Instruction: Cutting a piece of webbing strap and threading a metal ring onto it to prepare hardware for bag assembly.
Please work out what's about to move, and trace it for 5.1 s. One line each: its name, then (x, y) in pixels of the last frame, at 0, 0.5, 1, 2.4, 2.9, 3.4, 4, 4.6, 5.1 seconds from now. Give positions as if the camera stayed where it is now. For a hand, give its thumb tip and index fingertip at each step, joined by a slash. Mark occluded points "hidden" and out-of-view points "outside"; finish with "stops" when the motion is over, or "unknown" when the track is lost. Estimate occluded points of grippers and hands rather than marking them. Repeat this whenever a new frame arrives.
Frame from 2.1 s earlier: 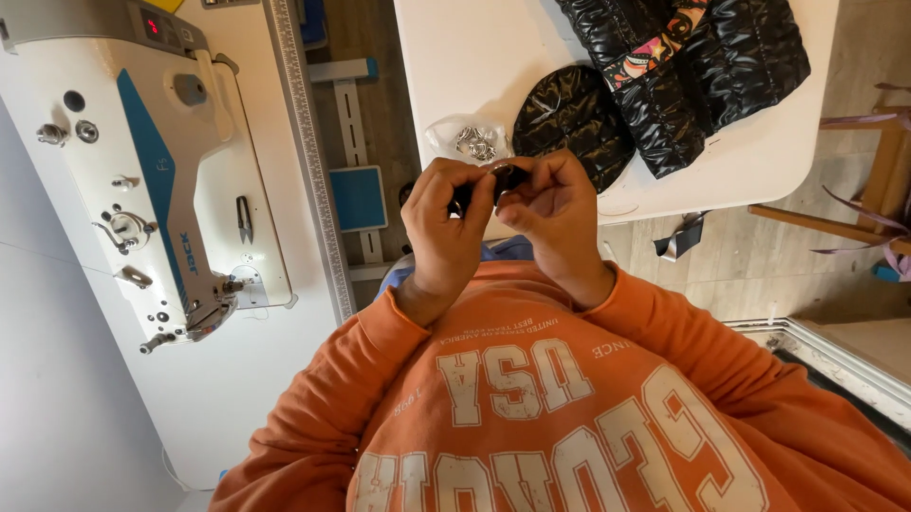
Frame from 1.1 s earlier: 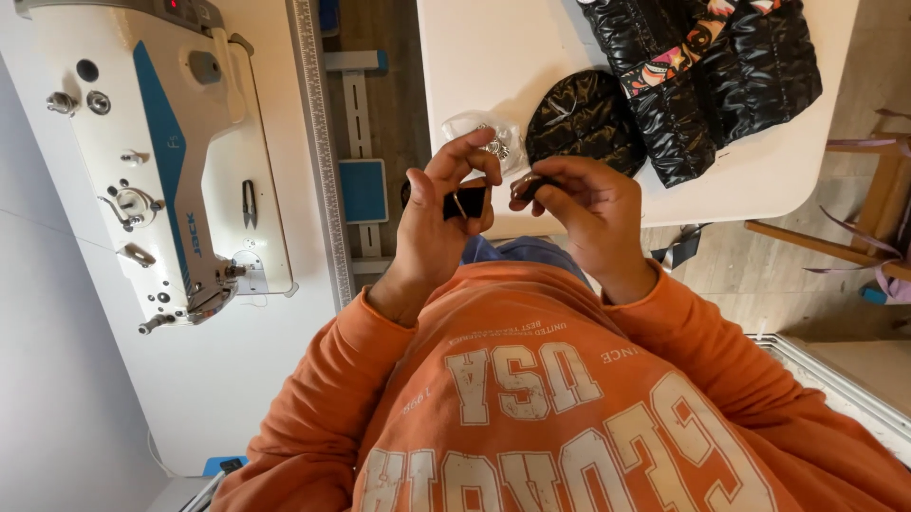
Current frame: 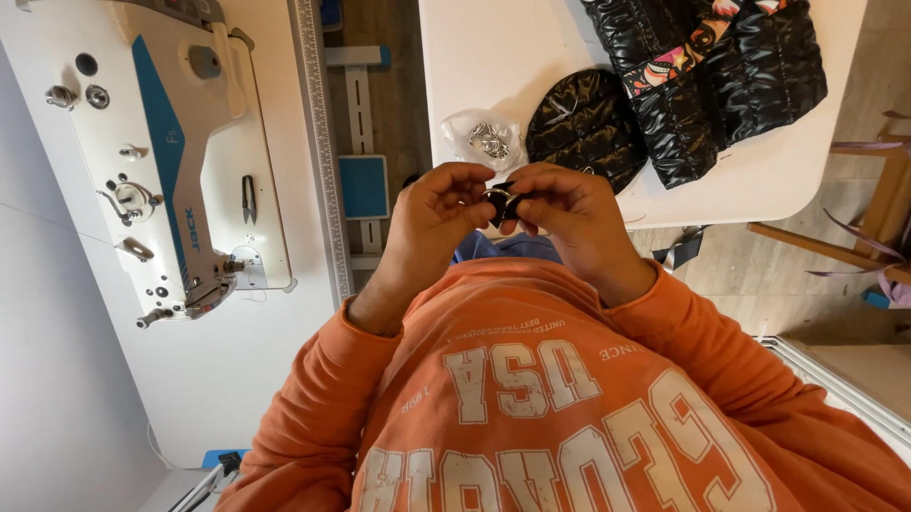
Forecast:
black webbing tab with metal ring: (497, 199) (470, 182) (480, 177) (486, 194) (487, 201) (489, 196) (489, 195) (492, 192) (459, 242)
black webbing tab with metal ring: (512, 206) (517, 196) (490, 192) (500, 198) (501, 200) (501, 195) (499, 195) (504, 189) (466, 243)
left hand: (494, 211)/(489, 175) (475, 189)/(473, 164) (494, 189)/(475, 175) (502, 209)/(486, 182) (497, 208)/(483, 192) (485, 202)/(473, 187) (478, 195)/(473, 183) (485, 204)/(477, 178) (466, 249)/(457, 231)
right hand: (518, 209)/(515, 195) (522, 203)/(522, 182) (497, 202)/(505, 180) (497, 211)/(509, 197) (490, 215)/(504, 201) (490, 213)/(509, 202) (498, 203)/(511, 198) (506, 197)/(523, 195) (510, 227)/(512, 223)

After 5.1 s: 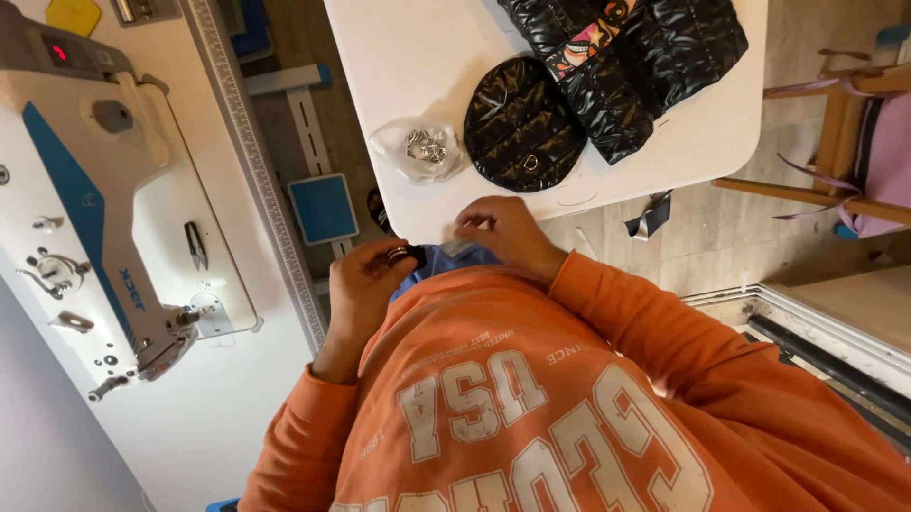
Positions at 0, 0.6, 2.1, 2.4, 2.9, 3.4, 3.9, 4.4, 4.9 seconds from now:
black webbing tab with metal ring: (404, 256) (380, 270) (292, 279) (301, 263) (432, 229) (592, 291) (701, 333) (704, 337) (648, 330)
black webbing tab with metal ring: (411, 256) (386, 269) (295, 278) (305, 262) (440, 230) (599, 293) (718, 336) (722, 338) (687, 341)
clear plastic bag of metal rings: (419, 148) (418, 149) outside outside stops
left hand: (413, 262)/(401, 245) (389, 273)/(389, 257) (298, 275)/(297, 265) (307, 265)/(310, 253) (444, 237)/(446, 225) (588, 276)/(592, 274) (726, 347)/(718, 341) (739, 345)/(719, 351) (685, 334)/(665, 345)
right hand: (456, 231)/(458, 226) (466, 162)/(477, 156) outside (215, 109)/(213, 89) (438, 237)/(445, 229) (599, 302)/(608, 289) (706, 343)/(723, 337) (704, 336)/(713, 330) (690, 342)/(692, 344)

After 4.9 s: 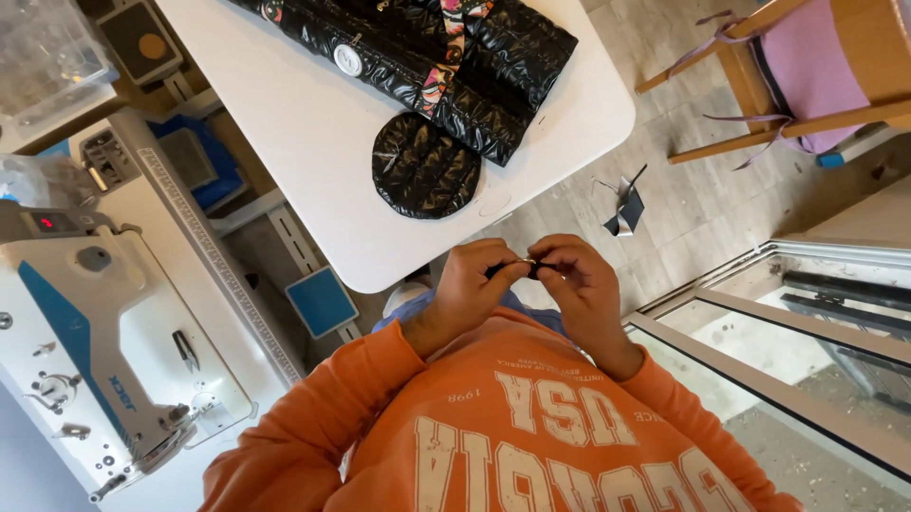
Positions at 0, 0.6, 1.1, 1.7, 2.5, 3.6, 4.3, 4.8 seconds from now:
black webbing tab with metal ring: (500, 267) (490, 267) (512, 256) (504, 257) (521, 292) (577, 344) (657, 349) (748, 261)
black webbing tab with metal ring: (538, 266) (538, 272) (530, 274) (535, 274) (526, 293) (580, 346) (659, 351) (750, 263)
round black quilted panel: (426, 165) (426, 165) (426, 165) (426, 165) (426, 165) (429, 166) (377, 145) (693, 71)
left hand: (531, 259)/(521, 276) (474, 251)/(478, 194) (496, 263)/(508, 208) (507, 259)/(502, 238) (501, 278)/(503, 273) (393, 170)/(359, 150) (366, 152)/(359, 152) (657, 50)/(649, 53)
right hand: (540, 266)/(544, 267) (538, 264)/(522, 260) (500, 274)/(511, 259) (507, 264)/(513, 265) (510, 287)/(519, 305) (570, 343)/(571, 357) (653, 345)/(659, 364) (744, 261)/(739, 272)

